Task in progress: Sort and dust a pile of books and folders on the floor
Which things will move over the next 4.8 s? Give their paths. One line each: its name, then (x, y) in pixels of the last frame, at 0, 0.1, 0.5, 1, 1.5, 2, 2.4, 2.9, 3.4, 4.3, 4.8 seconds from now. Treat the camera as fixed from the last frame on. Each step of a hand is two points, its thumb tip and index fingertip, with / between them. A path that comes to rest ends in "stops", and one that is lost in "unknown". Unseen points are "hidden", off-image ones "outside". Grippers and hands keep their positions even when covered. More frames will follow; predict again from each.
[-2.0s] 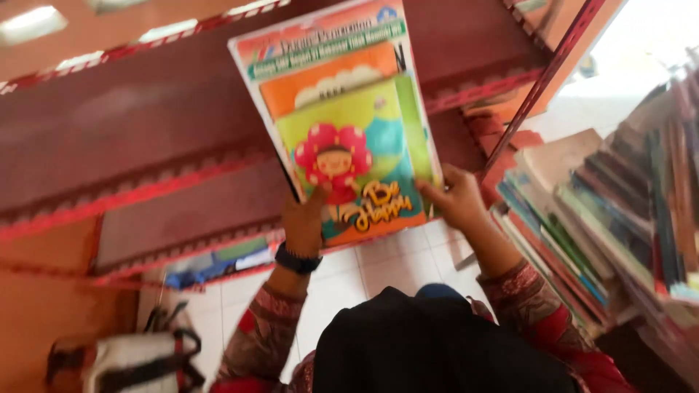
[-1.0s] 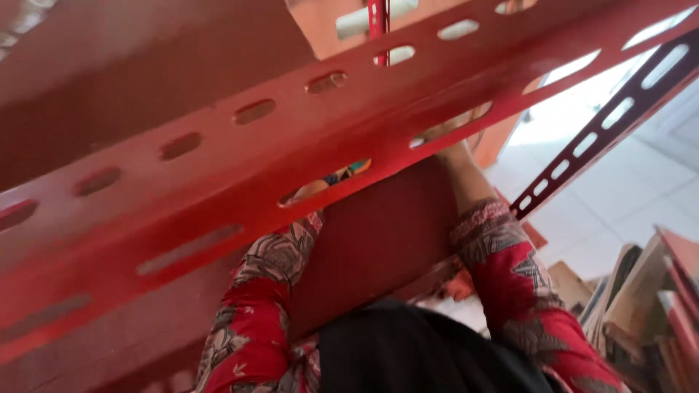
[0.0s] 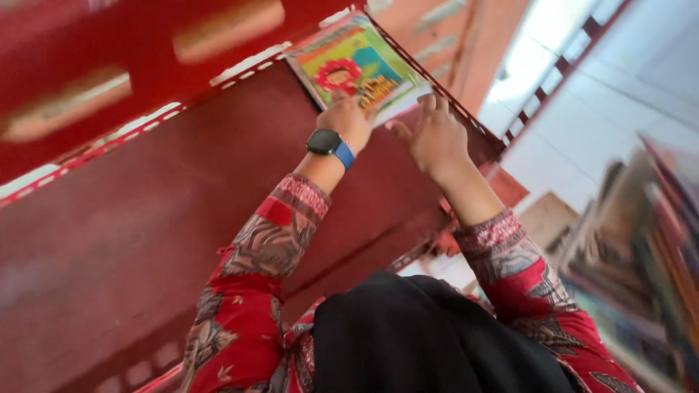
left hand: (373, 111)/(348, 108) (399, 134)/(367, 117) (444, 308)/(432, 286) (503, 355)/(506, 352) outside outside outside outside outside outside outside
right hand: (393, 123)/(426, 99) (403, 153)/(430, 132) (483, 331)/(490, 318) outside outside outside outside outside outside outside outside

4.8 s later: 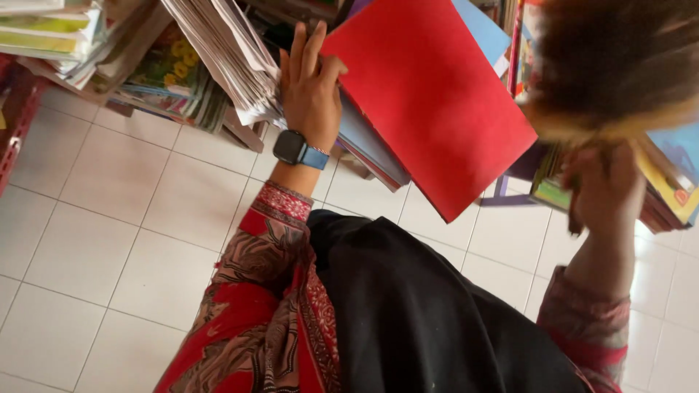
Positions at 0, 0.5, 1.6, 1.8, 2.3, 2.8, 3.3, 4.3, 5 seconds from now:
plain red paper folder: (431, 98) (414, 107) (442, 71) (485, 25) (418, 79) (417, 103) (639, 56) (682, 130) (677, 119)
brown feather duster: (614, 66) (519, 102) (639, 124) (691, 145) (545, 105) (551, 26) (625, 15) (625, 15) (415, 99)
left hand: (332, 70)/(340, 74) (356, 94)/(339, 75) (377, 52)/(354, 11) (362, 50)/outside (348, 162)/(353, 166) (346, 172)/(345, 175) (474, 69)/(464, 62) (409, 150)/(391, 90) (379, 149)/(343, 98)
right hand: (587, 155)/(588, 151) (515, 204)/(522, 181) (556, 236)/(554, 228) (591, 245)/(591, 236) (531, 246)/(525, 241) (550, 122)/(556, 106) (490, 140)/(557, 91) (630, 140)/(646, 135) (511, 175)/(510, 159)

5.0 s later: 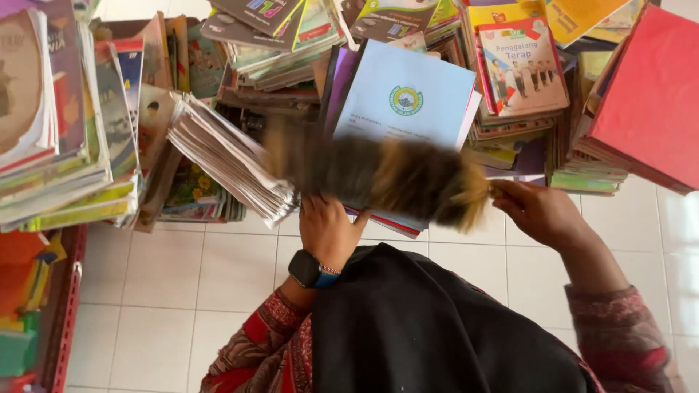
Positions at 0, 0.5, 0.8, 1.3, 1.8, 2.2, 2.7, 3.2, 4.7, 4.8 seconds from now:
brown feather duster: (382, 175) (442, 97) (431, 99) (546, 54) (676, 59) (470, 126) (582, 68) (608, 84) (537, 53) (535, 53)
light blue report with black spine: (402, 120) (402, 120) (402, 120) (451, 117) (463, 102) (408, 153) (465, 110) (523, 92) (671, 98) (671, 98)
left hand: (369, 207)/(321, 174) (360, 205)/(321, 184) (370, 194)/(319, 175) (377, 163)/(355, 143) (447, 193)/(449, 188) (403, 216)/(400, 224) (395, 174)/(395, 177) (467, 160)/(446, 176) (375, 214)/(335, 192) (373, 222)/(336, 200)
right hand: (506, 197)/(500, 181) (509, 195)/(514, 177) (522, 173)/(521, 166) (531, 126)/(545, 114) (632, 148)/(624, 153) (534, 189)/(535, 177) (576, 131)/(584, 119) (579, 176)/(572, 127) (546, 125)/(567, 103) (544, 129)/(559, 109)

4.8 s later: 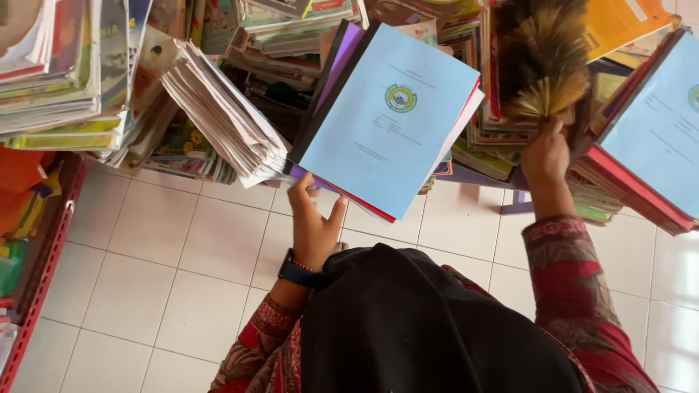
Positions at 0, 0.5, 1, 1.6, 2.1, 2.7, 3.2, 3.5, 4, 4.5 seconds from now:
brown feather duster: (543, 55) (411, 141) (509, 82) (675, 120) (438, 135) (562, 64) (630, 78) (630, 78) (630, 78) (513, 92)
light blue report with black spine: (387, 120) (387, 120) (391, 118) (380, 63) (385, 140) (430, 97) (485, 96) (675, 117) (672, 145) (672, 145)
glossy red report with black spine: hidden (357, 210) (357, 210) (357, 210) (357, 210) (357, 210) (357, 210) (357, 210) (357, 210) (390, 147)
left hand: (342, 200)/(309, 172) (309, 199)/(298, 171) (369, 167)/(314, 131) (359, 142)/(362, 144) (372, 205)/(382, 197) (336, 175)/(340, 169) (396, 166)/(383, 160) (446, 191)/(435, 156) (360, 183)/(309, 148) (334, 172)/(304, 138)
right hand: (543, 138)/(562, 118) (499, 209)/(496, 199) (534, 177)/(537, 169) (648, 216)/(633, 217) (512, 213)/(511, 200) (537, 138)/(545, 120) (518, 185)/(519, 139) (690, 175)/outside (580, 153)/(603, 129) (517, 177)/(515, 162)

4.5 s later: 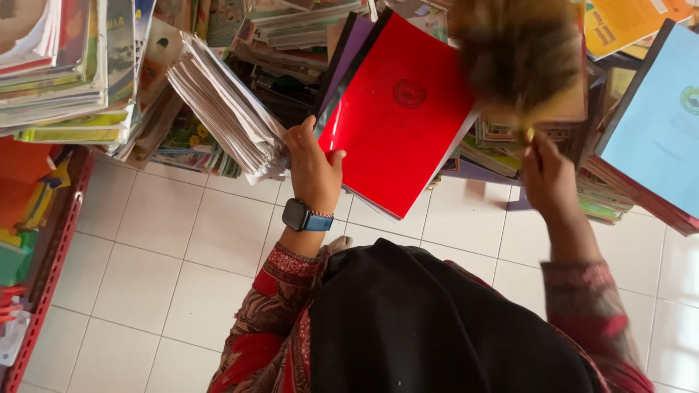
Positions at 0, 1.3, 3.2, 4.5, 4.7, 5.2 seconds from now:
brown feather duster: (516, 52) (379, 158) (533, 45) (441, 83) (514, 75) (617, 105)
glossy red report with black spine: (393, 115) (413, 94) (639, 113) (656, 110) stops
glossy red report with black spine: hidden (372, 119) (372, 119) (372, 119) (374, 116) (380, 87)
left hand: (340, 153)/(311, 119) (374, 213)/(384, 209) (346, 154)/(290, 127) (316, 166)/(292, 138) (327, 158)/(309, 143) (349, 193)/(345, 197)
right hand: (525, 154)/(522, 140) (509, 221)/(509, 195) (610, 141)/(636, 132) (502, 179)/(509, 160) (513, 177)/(526, 160) (576, 201)/(576, 202)

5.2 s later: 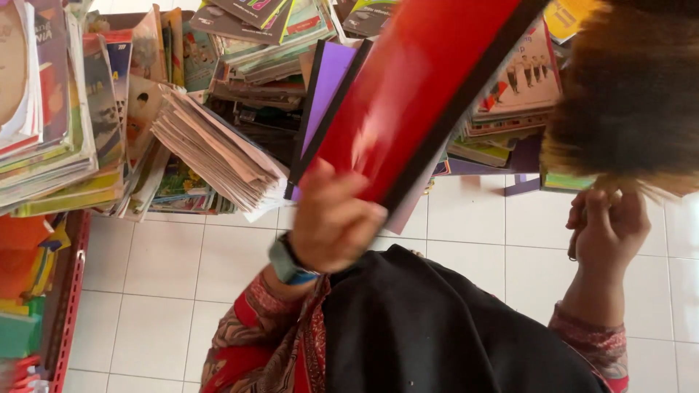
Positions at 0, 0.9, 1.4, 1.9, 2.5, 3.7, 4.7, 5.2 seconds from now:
brown feather duster: (628, 93) (499, 56) (521, 55) (555, 52) (555, 52) (529, 55) (414, 165) (581, 82)
glossy red report with black spine: (421, 98) (406, 96) (629, 82) (659, 90) (691, 98) stops
white report with black spine: (410, 202) (410, 202) (410, 202) (410, 202) (410, 202) (410, 202) (410, 202) (444, 148)
left hand: (380, 207)/(378, 211) (316, 171)/(307, 161) (427, 169)/(436, 150) (360, 189)/(340, 174) (378, 192)/(340, 165) (603, 166)/(579, 152) (344, 201)/(332, 185) (368, 176)/(351, 161)
right hand: (597, 190)/(598, 191) (494, 138)/(528, 105) (590, 169)/(616, 146) (679, 118)/outside (538, 160)/(545, 143) (589, 178)/(594, 172) (547, 224)/(545, 200) (584, 200)/(590, 184)

